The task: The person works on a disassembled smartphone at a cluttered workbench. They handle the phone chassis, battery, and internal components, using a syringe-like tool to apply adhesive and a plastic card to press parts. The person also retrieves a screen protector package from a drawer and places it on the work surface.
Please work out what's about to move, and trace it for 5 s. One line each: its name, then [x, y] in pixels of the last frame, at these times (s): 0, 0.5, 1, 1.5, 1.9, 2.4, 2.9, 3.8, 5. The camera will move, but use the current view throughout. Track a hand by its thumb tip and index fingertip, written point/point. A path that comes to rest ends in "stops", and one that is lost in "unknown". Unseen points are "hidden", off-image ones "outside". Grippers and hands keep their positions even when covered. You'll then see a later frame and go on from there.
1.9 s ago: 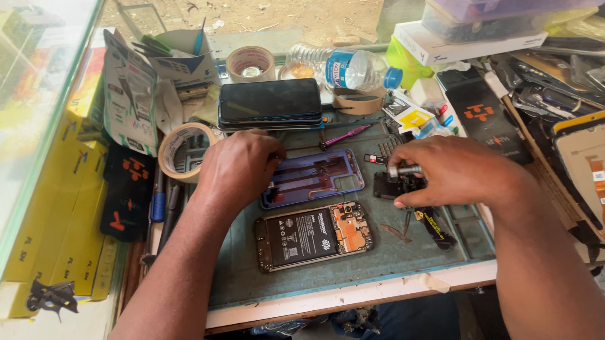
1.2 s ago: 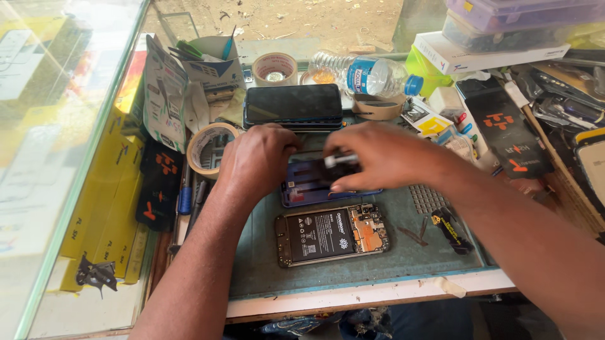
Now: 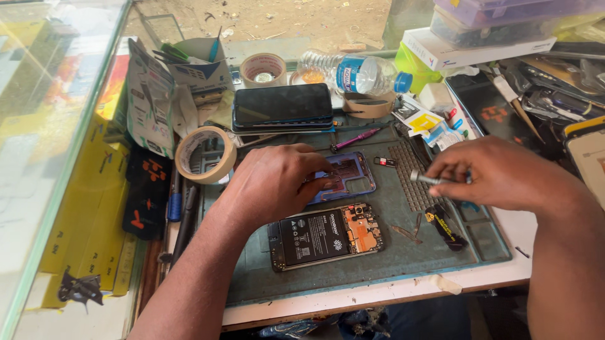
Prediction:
opened smartphone chassis with battery: [325, 236] [325, 236] [325, 236] [325, 236] [325, 236] [324, 237] [325, 246] [320, 245] [328, 171]
silver precision screwdriver: [435, 179] [459, 192] stops
crumpled black and yellow glue tube: [444, 228] [444, 228] [460, 231] [497, 218] stops
left hand: [331, 185]/[328, 174] [331, 185]/[320, 177] [329, 185]/[327, 177] [326, 185]/[325, 177] [311, 169]/[309, 163] [312, 163]/[307, 159] [316, 168]/[316, 160] [322, 177]/[321, 180] [303, 130]/[354, 151]
right hand: [432, 196]/[433, 178] [444, 179]/[470, 170] [464, 230]/[481, 211] [472, 200]/[476, 172] [368, 260]/[351, 207] [342, 270]/[324, 223] [346, 277]/[310, 216] [345, 268]/[305, 219] [359, 170]/[368, 155]

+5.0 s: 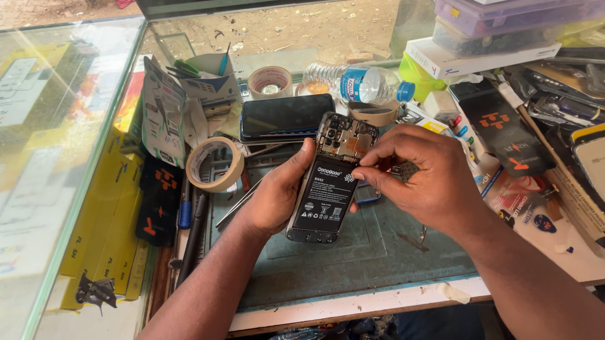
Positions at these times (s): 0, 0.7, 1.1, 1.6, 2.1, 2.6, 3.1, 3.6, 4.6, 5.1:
opened smartphone chassis with battery: [330, 179] [331, 180] [327, 173] [323, 169] [318, 166] [310, 162] [308, 162] [310, 164] [306, 162] [308, 158]
flat metal pry tool with taped handle: hidden hidden hidden hidden hidden hidden hidden hidden [527, 145] [369, 156]
small blue plastic pick: hidden hidden hidden hidden hidden hidden [473, 185] [477, 215] stops
left hand: [304, 140]/[354, 159] [312, 140]/[355, 167] [296, 136]/[348, 156] [295, 136]/[344, 155] [281, 133]/[344, 148] [278, 129]/[340, 150] [281, 128]/[334, 143] [285, 128]/[338, 147] [258, 125]/[329, 133] [282, 125]/[334, 136]
right hand: [358, 177]/[367, 163] [358, 174]/[364, 165] [354, 174]/[358, 152] [353, 172]/[353, 146] [368, 171]/[361, 162] [491, 161]/[482, 151] [463, 199]/[469, 183] [470, 194]/[475, 187] [578, 114]/[575, 114] [365, 172]/[357, 148]

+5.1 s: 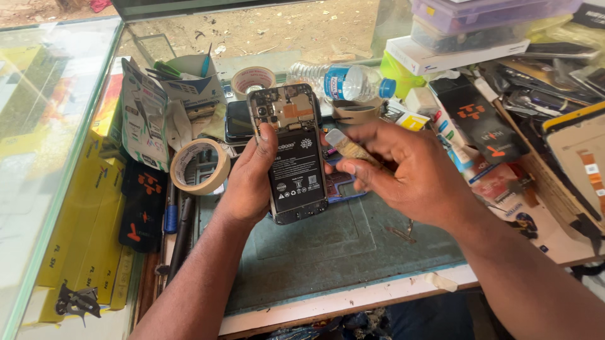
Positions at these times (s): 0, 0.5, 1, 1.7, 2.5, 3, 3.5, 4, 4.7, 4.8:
opened smartphone chassis with battery: [292, 154] [297, 155] [290, 155] [286, 151] [293, 152] [310, 162] [321, 169] [314, 169] [310, 167] [308, 165]
flat metal pry tool with taped handle: [352, 149] [352, 168] [345, 151] [349, 171] [345, 182] [350, 181] [349, 186] [356, 186] [364, 182] [368, 174]
left hand: [263, 120]/[317, 130] [258, 121]/[321, 135] [241, 119]/[316, 130] [232, 118]/[313, 130] [247, 119]/[316, 125] [292, 147]/[325, 129] [316, 155]/[337, 142] [293, 139]/[336, 149] [280, 130]/[334, 146] [271, 126]/[331, 141]
right hand: [348, 165]/[340, 142] [349, 176]/[342, 169] [351, 168]/[338, 134] [350, 181]/[338, 152] [344, 186]/[333, 176] [344, 189]/[340, 177] [351, 188]/[348, 187] [351, 190]/[346, 185] [359, 186]/[355, 182] [360, 179]/[356, 177]

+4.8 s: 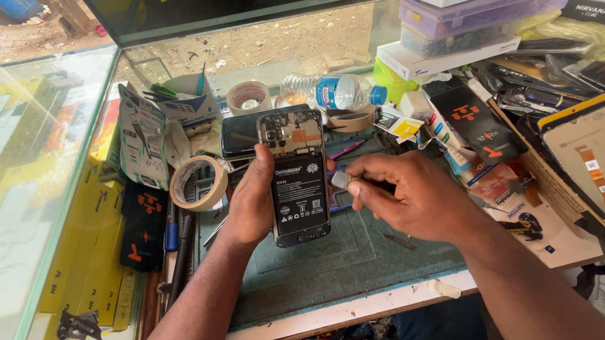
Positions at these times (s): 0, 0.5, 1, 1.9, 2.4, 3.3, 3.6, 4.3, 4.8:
opened smartphone chassis with battery: [297, 178] [301, 180] [302, 178] [307, 178] [311, 180] [312, 186] [309, 189] [323, 185] [314, 197]
flat metal pry tool with taped handle: [357, 184] [355, 176] [354, 168] [353, 164] [354, 166] [355, 174] [355, 175] [354, 180] [352, 192]
left hand: [256, 143]/[319, 154] [261, 145]/[303, 149] [263, 149]/[297, 152] [272, 152]/[310, 151] [286, 158]/[315, 157] [298, 169]/[323, 157] [291, 168]/[319, 160] [322, 172]/[335, 154] [305, 172]/[329, 158]
right hand: [350, 190]/[346, 188] [348, 183]/[344, 180] [347, 174]/[344, 171] [347, 171]/[347, 158] [348, 172]/[348, 161] [351, 182]/[343, 182] [352, 183]/[344, 185] [347, 188]/[351, 192] [353, 194]/[350, 194]

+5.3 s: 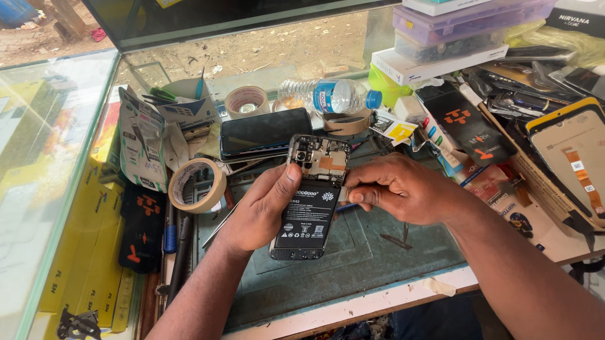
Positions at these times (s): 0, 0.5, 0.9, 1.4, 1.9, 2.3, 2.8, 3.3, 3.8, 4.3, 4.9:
opened smartphone chassis with battery: [309, 198] [309, 188] [319, 188] [319, 200] [317, 200] [317, 199] [313, 193] [308, 191] [290, 180] [288, 177] [301, 185]
flat metal pry tool with taped handle: [349, 195] [347, 184] [345, 190] [357, 200] [353, 206] [349, 202] [345, 197] [345, 195] [348, 182] [340, 198] [338, 201]
left hand: [293, 169]/[321, 174] [304, 162]/[318, 167] [323, 173]/[324, 175] [320, 185]/[342, 159] [312, 182]/[328, 154] [310, 181]/[329, 154] [301, 173]/[328, 170] [295, 164]/[321, 164] [259, 148]/[312, 148] [249, 146]/[311, 145] [282, 166]/[316, 150]
right hand: [351, 199]/[352, 202] [339, 191]/[353, 198] [340, 194]/[343, 196] [348, 203]/[351, 212] [340, 209]/[344, 217] [342, 207]/[353, 212] [345, 201]/[340, 203] [340, 198]/[341, 198] [340, 190]/[333, 190] [328, 205]/[332, 210] [333, 207]/[332, 206]

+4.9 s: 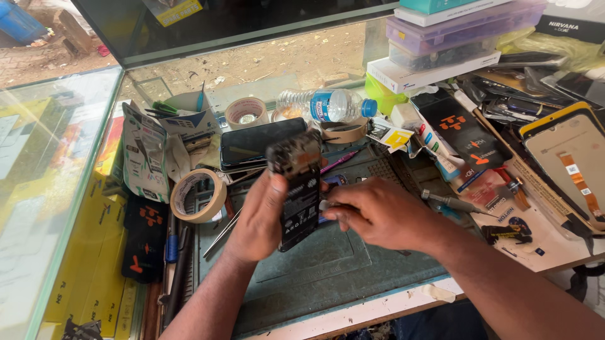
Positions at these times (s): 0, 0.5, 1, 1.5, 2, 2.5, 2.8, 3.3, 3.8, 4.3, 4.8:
opened smartphone chassis with battery: [299, 192] [292, 185] [304, 191] [312, 196] [317, 208] [311, 204] [313, 212] [307, 197] [306, 199] [305, 202] [304, 204]
flat metal pry tool with taped handle: [337, 207] [344, 190] [347, 187] [347, 185] [352, 199] [348, 200] [348, 207] [345, 195] [340, 212] stops
left hand: [279, 174]/[314, 158] [255, 155]/[312, 151] [277, 171]/[306, 168] [297, 184]/[318, 162] [300, 185]/[325, 174] [295, 173]/[322, 172] [299, 180]/[326, 183] [284, 163]/[314, 161] [283, 165]/[308, 164] [284, 163]/[317, 166] [287, 159]/[334, 166]
right hand: [331, 213]/[331, 212] [330, 199]/[328, 196] [333, 193]/[339, 196] [336, 195]/[340, 197] [345, 211]/[344, 222] [342, 206]/[348, 220] [344, 217]/[354, 234] [339, 202]/[353, 212] [333, 222]/[342, 238] [331, 223]/[347, 247] [333, 224]/[347, 245]

